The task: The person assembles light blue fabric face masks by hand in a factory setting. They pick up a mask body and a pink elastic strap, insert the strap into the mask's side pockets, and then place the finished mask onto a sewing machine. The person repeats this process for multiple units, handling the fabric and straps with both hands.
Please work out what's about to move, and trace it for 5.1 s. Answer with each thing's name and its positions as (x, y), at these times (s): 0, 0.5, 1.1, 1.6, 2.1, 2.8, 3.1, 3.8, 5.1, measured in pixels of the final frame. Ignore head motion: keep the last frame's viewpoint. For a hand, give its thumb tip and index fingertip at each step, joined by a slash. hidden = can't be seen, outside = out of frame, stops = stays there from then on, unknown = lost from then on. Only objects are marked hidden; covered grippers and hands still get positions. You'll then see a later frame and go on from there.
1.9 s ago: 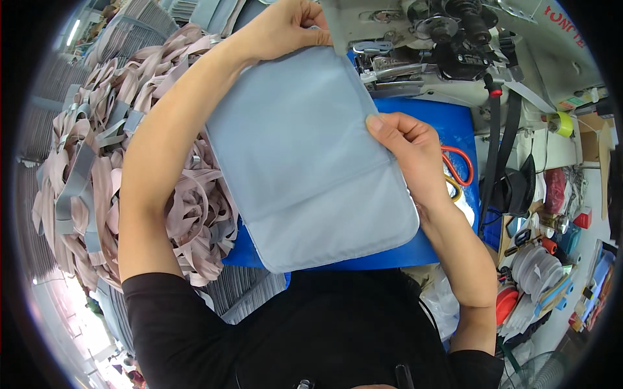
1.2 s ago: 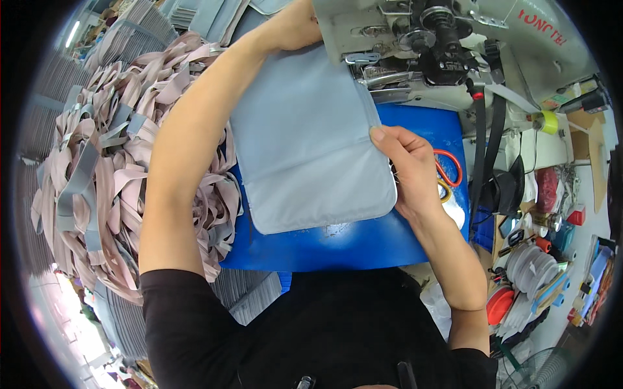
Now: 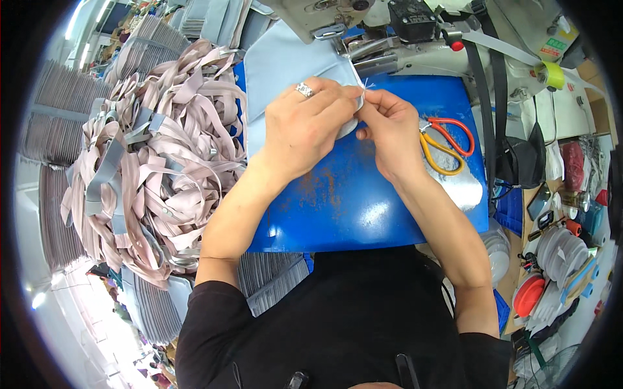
light blue fabric pouch with pink lining: (294, 78) (278, 79) (290, 49) (274, 86) (282, 69) (302, 112) (259, 82) (303, 111) (284, 95)
left hand: (345, 109)/(350, 104) (334, 119)/(328, 102) (318, 38)/(324, 30) (312, 134)/(324, 124) (334, 135)/(347, 115) (280, 84)/(298, 69) (309, 104)/(331, 75) (343, 153)/(348, 143) (323, 128)/(337, 109)
right hand: (355, 102)/(349, 100) (341, 76)/(339, 76) (355, 58)/(359, 62) (350, 71)/(351, 75) (340, 85)/(341, 79) (342, 81)/(341, 71) (348, 81)/(346, 70) (369, 142)/(366, 122) (337, 76)/(345, 74)

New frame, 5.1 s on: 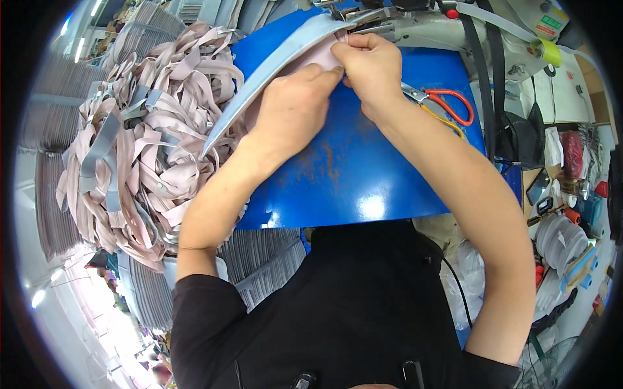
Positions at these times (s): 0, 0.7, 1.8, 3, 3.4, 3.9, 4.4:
light blue fabric pouch with pink lining: (282, 63) (285, 84) (293, 107) (275, 45) (296, 49) (287, 55) (257, 71)
left hand: (321, 95)/(335, 76) (272, 47)/(292, 34) (355, 67)/(346, 45) (344, 71)/(352, 55) (272, 77)/(301, 36) (267, 66)/(317, 49) (288, 59)/(294, 45)
right hand: (335, 45)/(343, 45) (343, 56)/(341, 46) (354, 85)/(352, 66) (349, 56)/(342, 49) (336, 42)/(340, 42) (350, 67)/(348, 52) (343, 47)/(344, 43)

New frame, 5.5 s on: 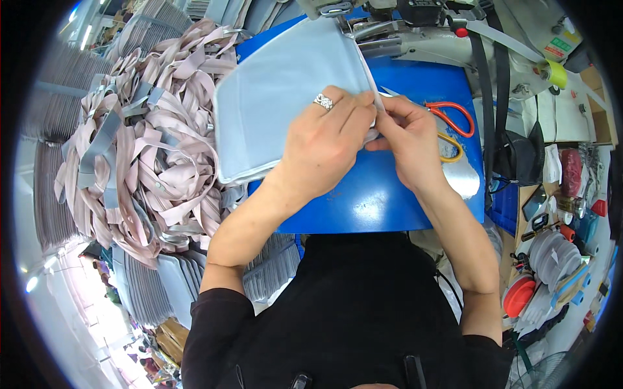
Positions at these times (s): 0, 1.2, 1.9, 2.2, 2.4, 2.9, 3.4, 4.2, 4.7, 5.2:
light blue fabric pouch with pink lining: (287, 97) (271, 47) (245, 46) (230, 83) (245, 97) (303, 127) (315, 124) (314, 117) (309, 116) (305, 82)
left hand: (359, 128)/(367, 108) (298, 74)/(341, 55) (310, 54)/(334, 43) (325, 60)/(335, 47) (329, 68)/(336, 52) (357, 79)/(353, 57) (273, 123)/(265, 106) (254, 123)/(242, 99) (260, 143)/(247, 116) (246, 97)/(240, 80)
right hand: (373, 111)/(364, 103) (347, 74)/(353, 54) (347, 59)/(351, 58) (350, 54)/(353, 56) (348, 56)/(352, 56) (359, 59)/(358, 59) (360, 96)/(360, 73) (455, 36)/(440, 40) (367, 107)/(366, 91) (368, 72)/(353, 59)

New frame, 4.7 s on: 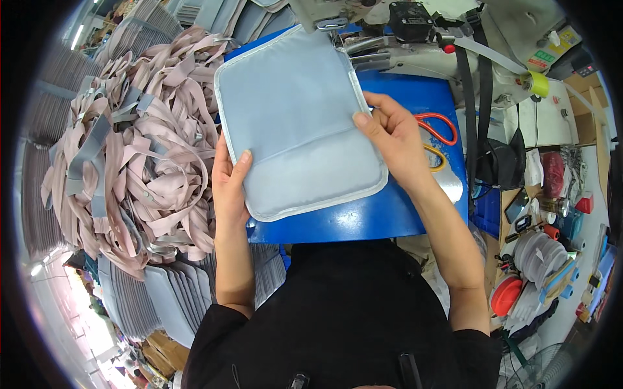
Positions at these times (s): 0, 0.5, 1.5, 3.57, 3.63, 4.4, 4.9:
light blue fabric pouch with pink lining: (297, 126) (290, 92) (281, 96) hidden hidden outside outside
scissors with red and yellow handles: (430, 136) (430, 136) (430, 136) (396, 143) (380, 142) (390, 139) (394, 139)
pink zipper strap loop: hidden hidden hidden hidden hidden (69, 180) (44, 182)
left hand: (250, 153)/(236, 126) (237, 107)/(230, 89) (254, 137)/(241, 122) outside outside (61, 172)/(55, 169) unknown
right hand: (356, 119)/(354, 103) (358, 85)/(343, 72) unknown

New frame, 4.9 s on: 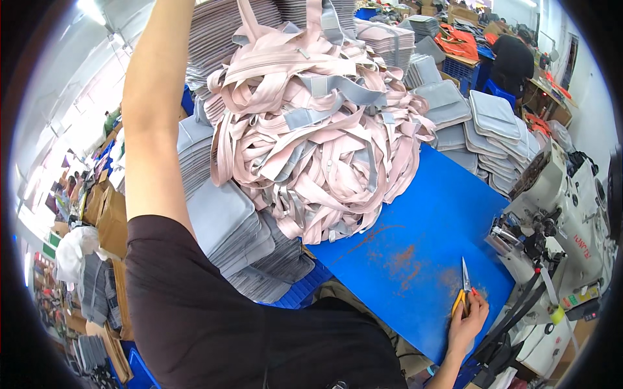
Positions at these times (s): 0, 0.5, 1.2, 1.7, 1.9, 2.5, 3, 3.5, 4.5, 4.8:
scissors with red and yellow handles: (465, 292) (485, 299) stops
pink zipper strap loop: (255, 24) (386, 49) (395, 171) (452, 75) (427, 195) (408, 278) (407, 275) (416, 281) (363, 266) (452, 264)
light blue panel with mesh pocket: hidden hidden hidden hidden hidden hidden hidden (214, 7) (422, 274) (418, 287)
left hand: outside (481, 60)/(502, 67) (270, 74)/(277, 33) (317, 16)/(310, 14) outside unknown
right hand: (464, 306)/(472, 296) (480, 255)/(462, 239) (498, 106)/(489, 60) unknown

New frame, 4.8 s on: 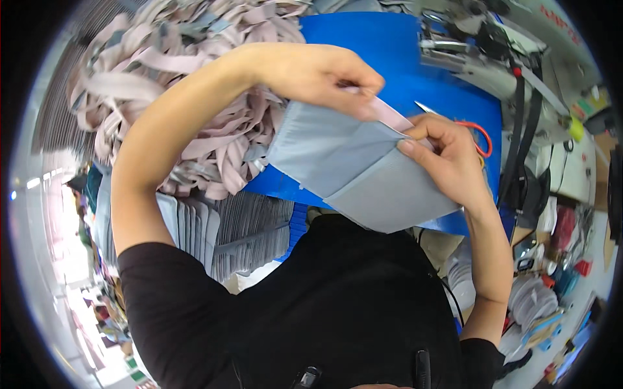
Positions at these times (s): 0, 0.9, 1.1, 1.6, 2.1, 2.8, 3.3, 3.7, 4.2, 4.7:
pink zipper strap loop: (387, 113) (384, 103) (386, 101) (405, 66) hidden hidden hidden (418, 143) (406, 120) (397, 83)
light blue panel with mesh pocket: (360, 165) (365, 152) (364, 149) (357, 114) (367, 93) (372, 81) (378, 72) (381, 62) (376, 35) (388, 18)
left hand: (368, 118)/(342, 101) (349, 85)/(338, 77) (353, 78)/(338, 71) (388, 36)/(375, 27) (402, 19)/(421, 10) (399, 20)/(412, 7) (363, 128)/(406, 105) (361, 115)/(409, 100) (357, 73)/(414, 73) (375, 31)/(401, 30)
right hand: (404, 147)/(412, 147) (409, 141)/(407, 131) (408, 141)/(406, 131) (411, 97)/(402, 93) (424, 67)/(414, 69) (429, 55)/(418, 57) (432, 60)/(419, 59) (432, 100)/(423, 84) (427, 86)/(421, 71) (424, 61)/(418, 56)

